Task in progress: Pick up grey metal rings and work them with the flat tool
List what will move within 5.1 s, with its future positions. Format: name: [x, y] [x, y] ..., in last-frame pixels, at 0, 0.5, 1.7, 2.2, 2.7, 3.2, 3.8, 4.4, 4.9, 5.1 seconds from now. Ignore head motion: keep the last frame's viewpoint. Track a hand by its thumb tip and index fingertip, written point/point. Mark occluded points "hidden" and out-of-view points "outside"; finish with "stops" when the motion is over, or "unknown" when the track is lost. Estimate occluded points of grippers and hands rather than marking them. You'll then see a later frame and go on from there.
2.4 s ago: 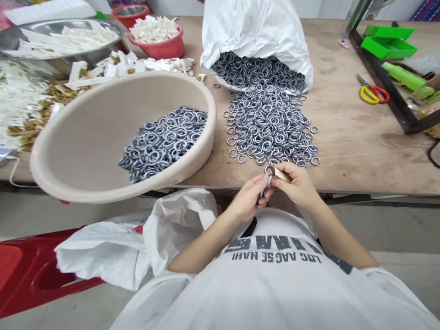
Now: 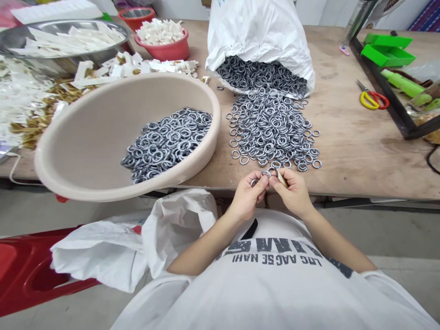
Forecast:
flat blade tool with cream handle: [281, 178] [283, 175] [280, 177] [279, 176] [277, 178] [281, 176] [281, 183] [279, 178] [277, 181] [287, 167]
handful of grey metal rings: [254, 183] [254, 183] [258, 190] [257, 189] [257, 190] [256, 187] [253, 188] [253, 189] [258, 190] [248, 190]
grey metal ring: [266, 175] [266, 174] [267, 175] [267, 175] [266, 176] [272, 183] [269, 184] [269, 186] [264, 183] hidden
left hand: [269, 176]/[266, 181] [266, 173]/[263, 182] [263, 170]/[265, 180] [263, 171]/[264, 179] [263, 172]/[262, 182] [270, 178]/[268, 186] [267, 179]/[265, 189] [265, 181]/[264, 188] [262, 173]/[262, 183] [251, 174]/[252, 183]
right hand: [270, 178]/[270, 182] [272, 175]/[274, 180] [269, 179]/[271, 183] [269, 178]/[271, 182] [269, 180]/[270, 184] [272, 177]/[274, 182] [266, 186]/[274, 190] [271, 182]/[270, 184] [268, 184]/[268, 185] [276, 169]/[276, 167]

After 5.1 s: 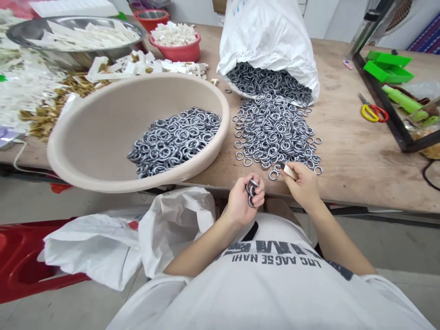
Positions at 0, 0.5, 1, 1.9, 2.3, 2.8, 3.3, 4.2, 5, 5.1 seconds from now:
handful of grey metal rings: [252, 192] [253, 187] hidden hidden hidden hidden hidden hidden [254, 171] [262, 177]
left hand: [255, 175]/[255, 184] [260, 178]/[261, 176] [289, 165]/[284, 178] [284, 162]/[280, 170] [284, 164]/[279, 171] [286, 167]/[280, 173] [285, 166]/[278, 173] [282, 161]/[274, 172] [271, 167]/[267, 170] [279, 174]/[277, 174]
right hand: [279, 173]/[279, 171] [282, 168]/[282, 170] [287, 166]/[287, 167] [284, 165]/[282, 164] [284, 167]/[282, 165] [285, 171]/[282, 166] [288, 168]/[284, 169] [284, 166]/[285, 173] [281, 172]/[282, 180] [280, 175]/[282, 184]

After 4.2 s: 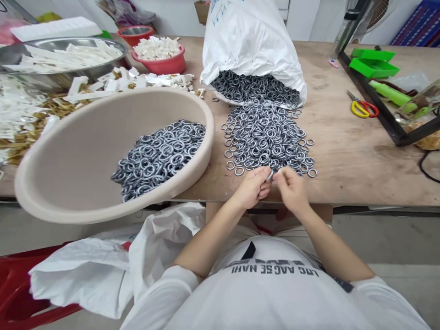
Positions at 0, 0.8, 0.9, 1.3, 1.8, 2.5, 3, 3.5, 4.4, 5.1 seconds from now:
flat blade tool with cream handle: hidden [282, 180] [281, 183] [280, 184] [271, 192] [275, 175] [282, 182] [276, 193] [287, 174] [289, 181]
handful of grey metal rings: hidden [244, 182] [253, 187] [267, 203] [263, 203] [246, 199] [255, 195] [261, 201] [248, 196] [263, 197]
grey metal ring: hidden [270, 180] [270, 183] [272, 180] [266, 187] [254, 190] hidden hidden hidden hidden
grey metal ring: hidden hidden hidden hidden hidden hidden hidden hidden [281, 177] [277, 185]
left hand: [272, 169]/[267, 181] [261, 176]/[259, 179] [271, 183]/[269, 182] [273, 182]/[273, 191] [266, 182]/[263, 194] [252, 183]/[255, 179] [269, 185]/[267, 192] [266, 182]/[264, 195] [250, 181]/[250, 189] [270, 178]/[266, 185]
right hand: [276, 173]/[278, 181] [273, 181]/[275, 188] [272, 184]/[275, 193] [268, 190]/[268, 183] [269, 196]/[272, 200] [275, 177]/[275, 178] [275, 184]/[273, 186] [273, 197]/[274, 198] [282, 176]/[284, 177] [278, 181]/[277, 181]

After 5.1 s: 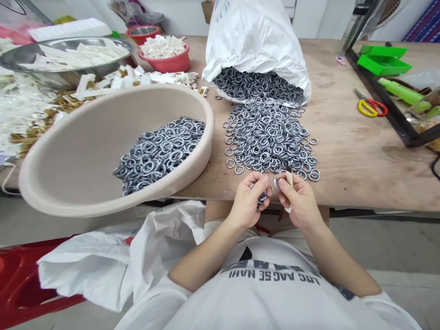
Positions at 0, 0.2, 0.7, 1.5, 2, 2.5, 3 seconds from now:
flat blade tool with cream handle: [289, 181] [289, 180] [284, 185] [277, 188] [284, 177] [296, 178] [301, 173]
handful of grey metal rings: [261, 196] [260, 189] [263, 194] [258, 194] [254, 196] [86, 156] hidden
grey metal ring: [277, 184] [276, 185] [274, 184] [269, 181] [267, 189] [121, 129] hidden
left hand: [270, 177]/[265, 184] [274, 181]/[274, 177] [275, 179]/[274, 187] [272, 178]/[269, 187] [269, 184]/[266, 195] [108, 123]/[125, 131] [164, 143]/[171, 141]
right hand: [278, 181]/[277, 180] [277, 179]/[278, 179] [275, 185]/[270, 177] [274, 194]/[275, 197] [284, 177]/[282, 182] [286, 178]/[288, 180] [291, 173]/[294, 176]

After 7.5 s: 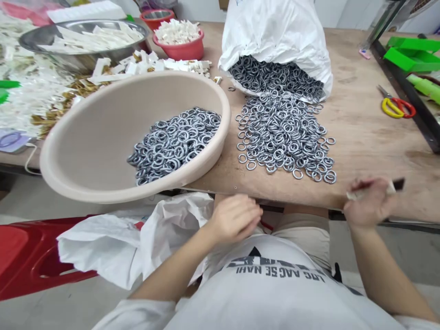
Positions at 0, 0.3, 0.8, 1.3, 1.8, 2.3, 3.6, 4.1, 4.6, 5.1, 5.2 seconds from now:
flat blade tool with cream handle: [385, 188] [339, 146] [328, 123] [313, 126] [295, 138] [309, 124] [293, 136] [301, 133] [306, 126] [302, 130] [303, 128]
grey metal ring: hidden hidden hidden [296, 129] [289, 137] [295, 138] hidden hidden hidden hidden hidden
grey metal ring: hidden hidden hidden hidden hidden hidden [289, 131] [272, 119] [282, 126] stops
left hand: [255, 217]/[264, 211] [251, 166]/[249, 162] [256, 164]/[255, 165] [299, 135]/[297, 138] [296, 141]/[292, 145] [296, 141]/[295, 150] [291, 132]/[286, 145] [282, 119]/[275, 132] [295, 133]/[286, 135] [295, 130]/[285, 134] [294, 128]/[287, 136]
right hand: [382, 178]/[362, 184] [340, 127]/[335, 138] [329, 104]/[315, 119] [298, 124]/[295, 132] [295, 140]/[302, 151] [304, 124]/[308, 134] [292, 139]/[293, 148] [293, 134]/[299, 139] [295, 126]/[293, 132] [292, 129]/[292, 132] [292, 128]/[292, 133]

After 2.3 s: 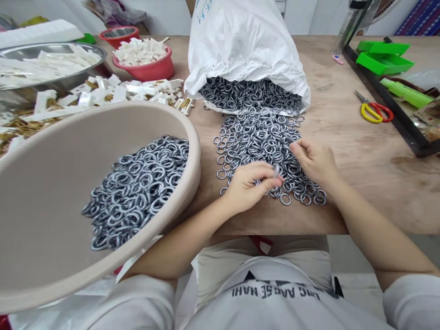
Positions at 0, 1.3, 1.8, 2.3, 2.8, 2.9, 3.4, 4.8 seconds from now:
flat blade tool with cream handle: [291, 148] [275, 167] [285, 155] [288, 154] [284, 158] [285, 158] [285, 160] [283, 148]
grey metal ring: hidden [269, 163] [249, 151] [262, 157] [260, 158] [262, 158] hidden hidden
left hand: [278, 178]/[279, 184] [271, 167]/[269, 177] [259, 152]/[255, 164] [276, 166]/[267, 164] [276, 164]/[266, 165] [274, 161]/[269, 166] [276, 160]/[270, 173] [274, 162]/[266, 173]
right hand: [286, 149]/[292, 156] [273, 172]/[277, 179] [277, 158]/[284, 161] [275, 156]/[276, 160] [274, 159]/[275, 159] [273, 160]/[274, 162] [276, 163]/[274, 161] [282, 153]/[286, 162]

